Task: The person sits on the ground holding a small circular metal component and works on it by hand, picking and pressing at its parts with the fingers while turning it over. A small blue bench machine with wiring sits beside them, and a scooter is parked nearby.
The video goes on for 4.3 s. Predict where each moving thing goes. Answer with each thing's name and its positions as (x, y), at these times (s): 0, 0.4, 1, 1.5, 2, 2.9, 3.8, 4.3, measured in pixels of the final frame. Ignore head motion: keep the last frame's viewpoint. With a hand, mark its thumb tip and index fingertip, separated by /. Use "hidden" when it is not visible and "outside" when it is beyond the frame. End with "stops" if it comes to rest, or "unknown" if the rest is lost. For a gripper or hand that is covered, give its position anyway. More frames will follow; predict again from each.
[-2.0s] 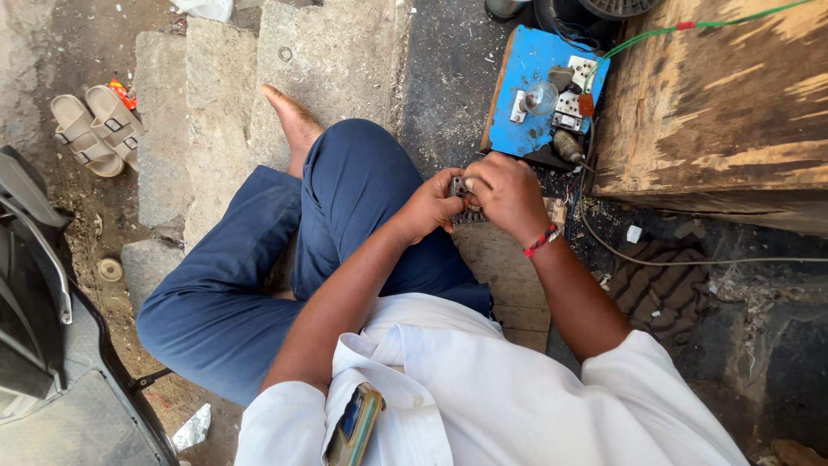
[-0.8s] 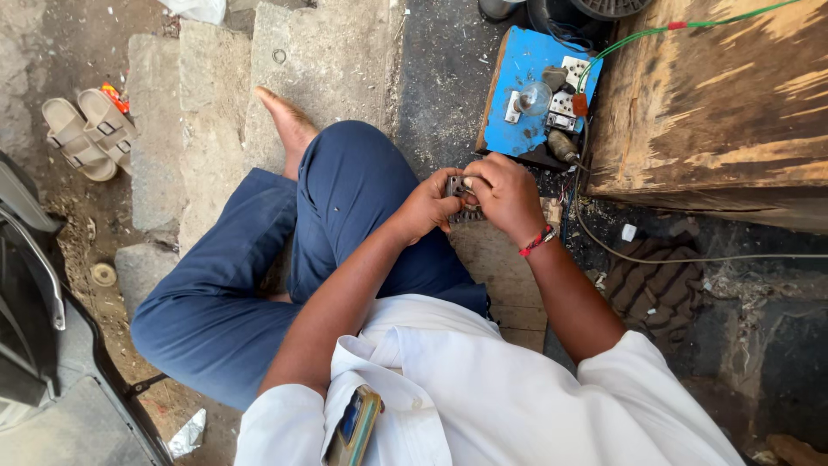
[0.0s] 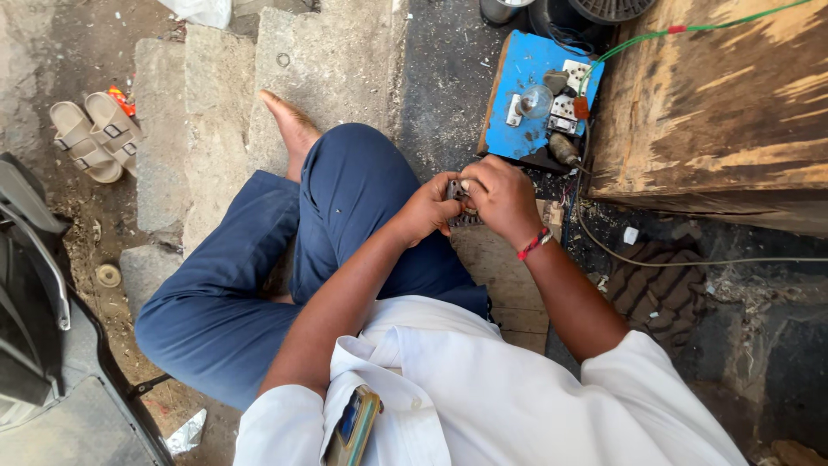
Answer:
slotted metal stator core: (463, 203) (463, 206) (467, 204) (470, 206) (467, 200) (470, 182) (462, 189) (465, 191)
small folded piece of sandpaper: (471, 183) (472, 182) (474, 182) (492, 185) (490, 186) (499, 186) (498, 175) (493, 174)
left hand: (465, 205)/(467, 183) (464, 206)/(470, 183) (464, 207)/(470, 186) (461, 207)/(467, 179) (463, 199)/(460, 172) (457, 185)/(460, 160) (456, 187)/(455, 160) (461, 188)/(461, 172)
right hand: (466, 182)/(464, 178) (460, 188)/(459, 184) (468, 181)/(466, 177) (490, 177)/(485, 168) (486, 169)/(484, 163) (511, 169)/(514, 161) (495, 172)/(496, 165) (485, 171)/(485, 163)

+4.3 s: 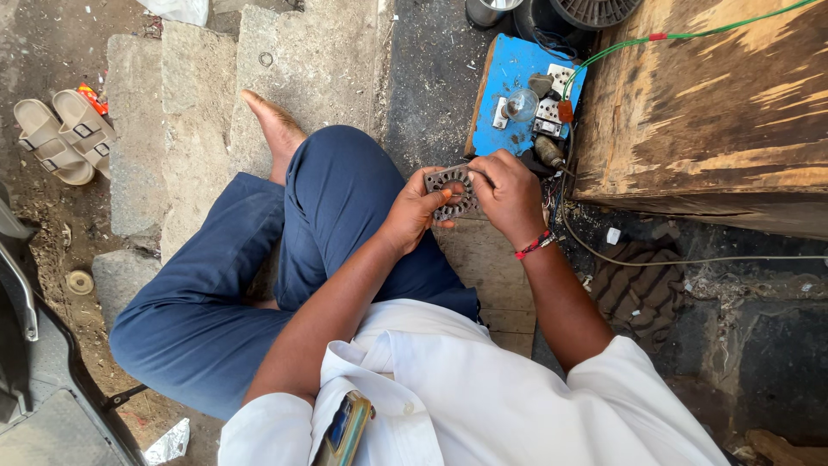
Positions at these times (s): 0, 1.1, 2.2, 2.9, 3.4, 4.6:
small folded piece of sandpaper: (480, 176) (471, 184) (472, 174) (481, 171) (477, 173) (459, 178)
right hand: (472, 173)/(472, 165) (470, 179)/(467, 173) (464, 178)/(463, 171) (472, 169)/(472, 164) (468, 177)/(467, 157) (455, 176)/(458, 173)

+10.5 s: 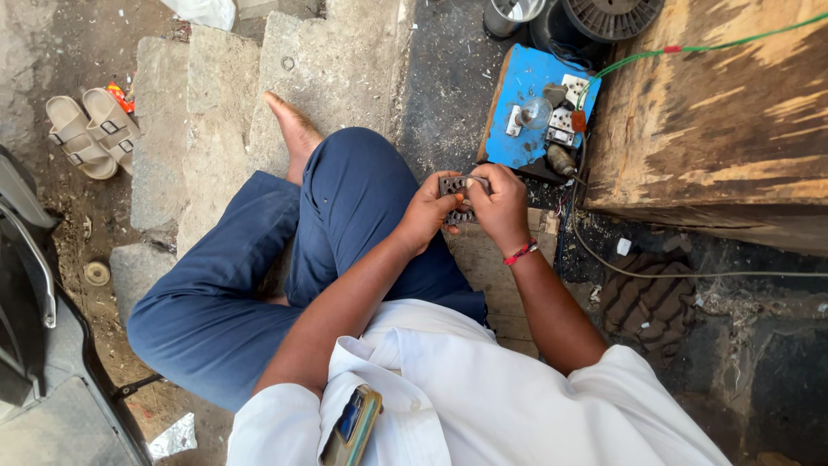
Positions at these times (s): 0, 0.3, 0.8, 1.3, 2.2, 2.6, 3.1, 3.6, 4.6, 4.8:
slotted metal stator core: (458, 199) (457, 198) (455, 197) (454, 198) (449, 202) (444, 205) (441, 204) (450, 201) stops
small folded piece of sandpaper: (479, 181) (479, 181) (478, 179) (473, 184) (478, 187) (471, 189) (467, 189) (488, 184) (509, 186) (504, 189)
right hand: (473, 180)/(475, 177) (473, 180)/(474, 179) (473, 177)/(475, 173) (467, 183)/(469, 180) (472, 182)/(474, 179) (464, 185)/(466, 184) (462, 187)/(464, 185) (487, 177)/(488, 176) (513, 168)/(513, 163) (504, 177)/(504, 172)

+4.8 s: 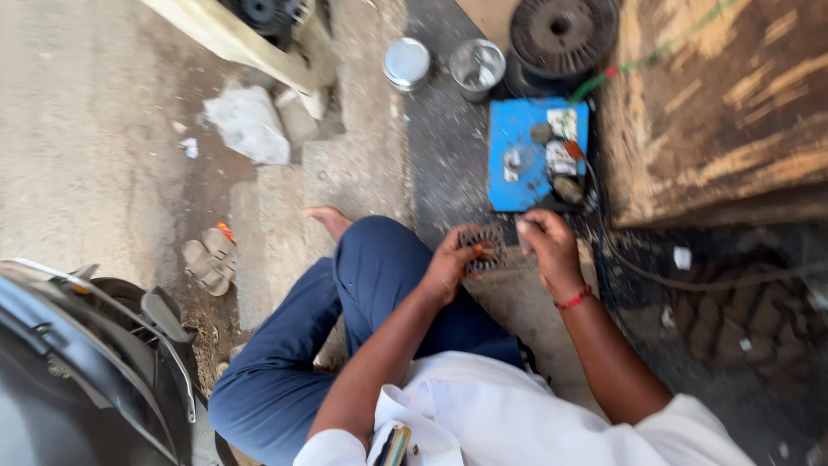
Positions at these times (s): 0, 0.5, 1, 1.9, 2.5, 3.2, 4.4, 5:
small folded piece of sandpaper: (524, 232) (512, 241) (505, 222) (501, 220) stops
right hand: (520, 220)/(520, 215) (504, 242)/(507, 236) (490, 216)/(492, 209) (492, 220)/(490, 216) (496, 214)/(493, 209) stops

